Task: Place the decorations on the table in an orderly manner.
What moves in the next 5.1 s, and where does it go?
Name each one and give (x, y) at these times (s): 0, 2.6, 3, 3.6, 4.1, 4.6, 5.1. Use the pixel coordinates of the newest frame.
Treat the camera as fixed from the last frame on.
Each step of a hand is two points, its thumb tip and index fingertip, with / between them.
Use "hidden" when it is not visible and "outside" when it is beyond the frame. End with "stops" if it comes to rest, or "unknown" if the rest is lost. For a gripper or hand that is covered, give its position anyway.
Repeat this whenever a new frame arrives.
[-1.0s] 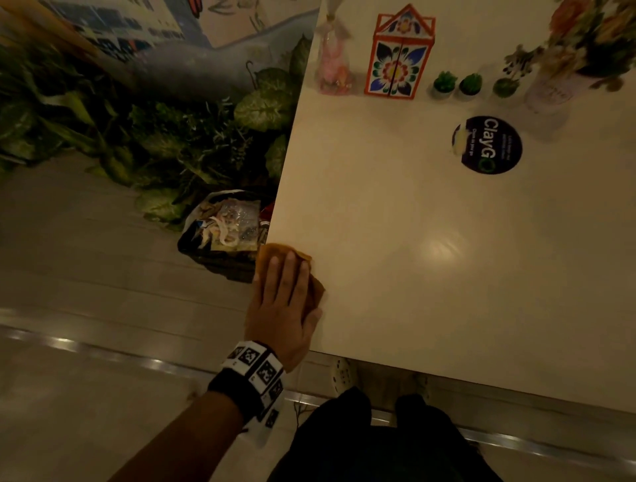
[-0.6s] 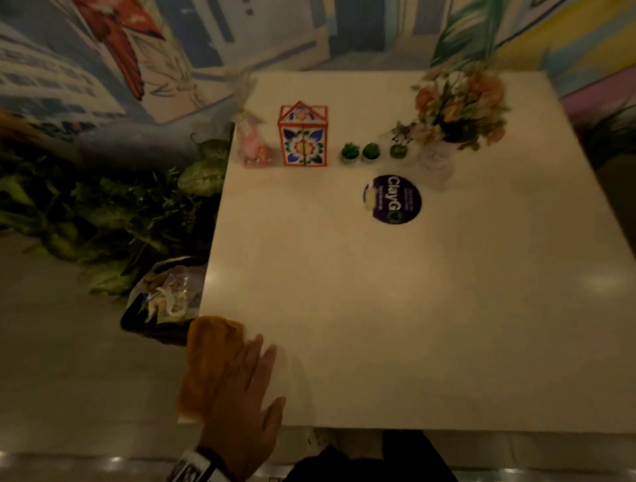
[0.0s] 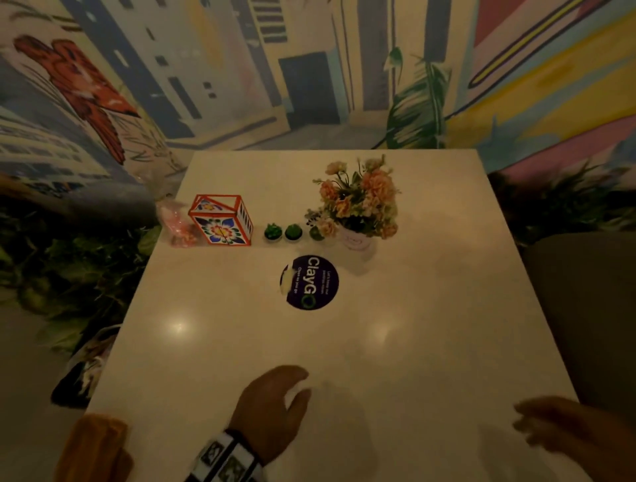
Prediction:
vase of flowers: (358, 204) hidden hidden (440, 284) stops

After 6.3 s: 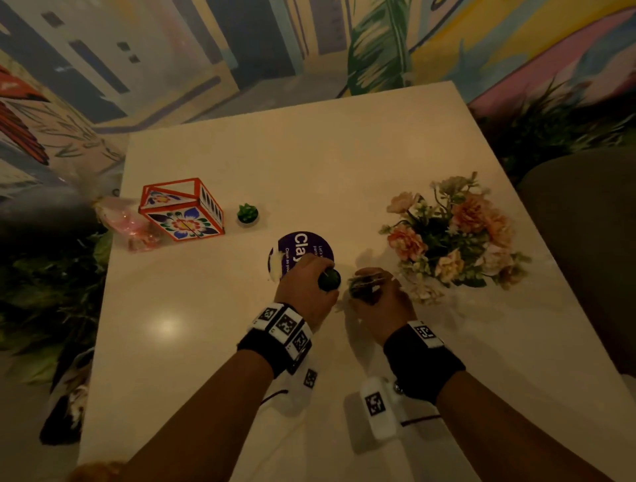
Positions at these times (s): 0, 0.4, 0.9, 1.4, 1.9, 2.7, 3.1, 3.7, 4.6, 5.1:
painted house-shaped box: (183, 211) (183, 211) (183, 211) (183, 211) (183, 211) (183, 211) (183, 211) (183, 211) (184, 211) (190, 221)
small spiky green succulent: (247, 214) (247, 214) (247, 214) (247, 214) (251, 214) (313, 274) (305, 276) stops
small purple-leaved potted plant: (364, 286) (371, 268) (372, 266) (374, 266) (372, 265) (373, 266) (372, 265) (368, 259) stops
left hand: (336, 288)/(332, 263) (345, 281)/(340, 258) (345, 279)/(339, 257) (343, 282)/(338, 252) (249, 232)/(247, 201) (315, 281)/(314, 255) (309, 285)/(304, 260) (194, 263)/(186, 250) (170, 227)/(158, 213) (180, 235)/(169, 220)
right hand: (353, 294)/(355, 275) (358, 279)/(361, 271) (363, 278)/(362, 273) (364, 278)/(364, 273) (361, 275)/(373, 259) (362, 276)/(370, 263) (357, 276)/(365, 270) (368, 304)/(376, 280) (193, 220)/(207, 169) (199, 225)/(193, 189)

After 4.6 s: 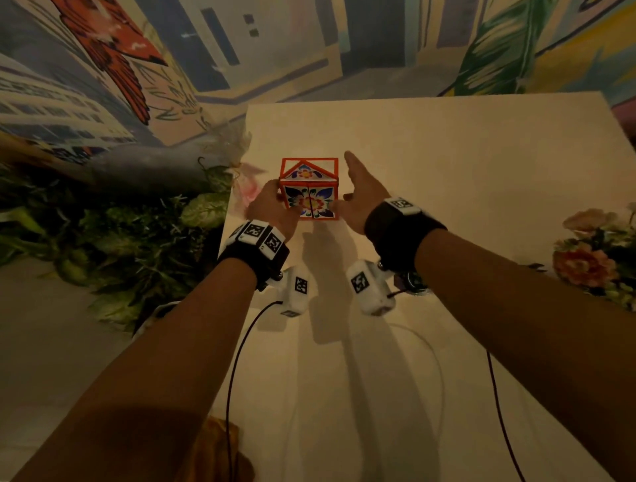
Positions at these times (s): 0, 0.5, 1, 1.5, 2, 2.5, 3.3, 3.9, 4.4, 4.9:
painted house-shaped box: (310, 189) (320, 201) (362, 245) (366, 260) (362, 259) (362, 259) (365, 258) (363, 259) (359, 252) (355, 253)
pink figurine in cellophane: (244, 183) (244, 183) (244, 183) (244, 183) (244, 183) (244, 183) (257, 197) (291, 248) stops
left hand: (297, 203)/(285, 187) (308, 213)/(297, 196) (354, 263)/(338, 219) (361, 278)/(343, 236) (355, 275)/(338, 234) (306, 260)/(297, 235) (263, 190)/(251, 179) (302, 246)/(281, 242) (306, 249)/(282, 238) (308, 248)/(283, 240)
right hand: (329, 201)/(350, 150) (336, 206)/(333, 169) (386, 253)/(377, 210) (386, 272)/(379, 228) (386, 268)/(379, 226) (385, 269)/(377, 226) (383, 275)/(378, 220) (379, 267)/(373, 226) (374, 256)/(366, 220) (352, 275)/(355, 212)

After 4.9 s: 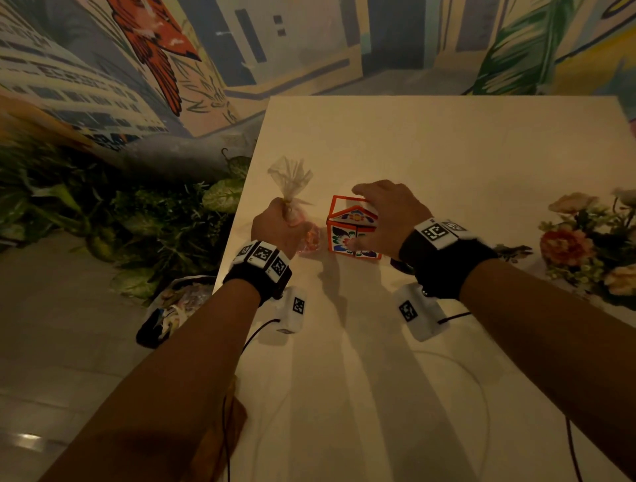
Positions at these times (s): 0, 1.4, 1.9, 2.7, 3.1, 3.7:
left hand: (312, 221)/(290, 214) (408, 300)/(410, 283) (423, 267)/(428, 238) (431, 260)/(431, 221) (482, 301)/(472, 269) (487, 303)/(484, 269)
right hand: (348, 243)/(356, 189) (461, 315)/(457, 299) (455, 284)/(443, 250) (467, 299)/(449, 269) (498, 312)/(501, 279) (500, 300)/(500, 260)

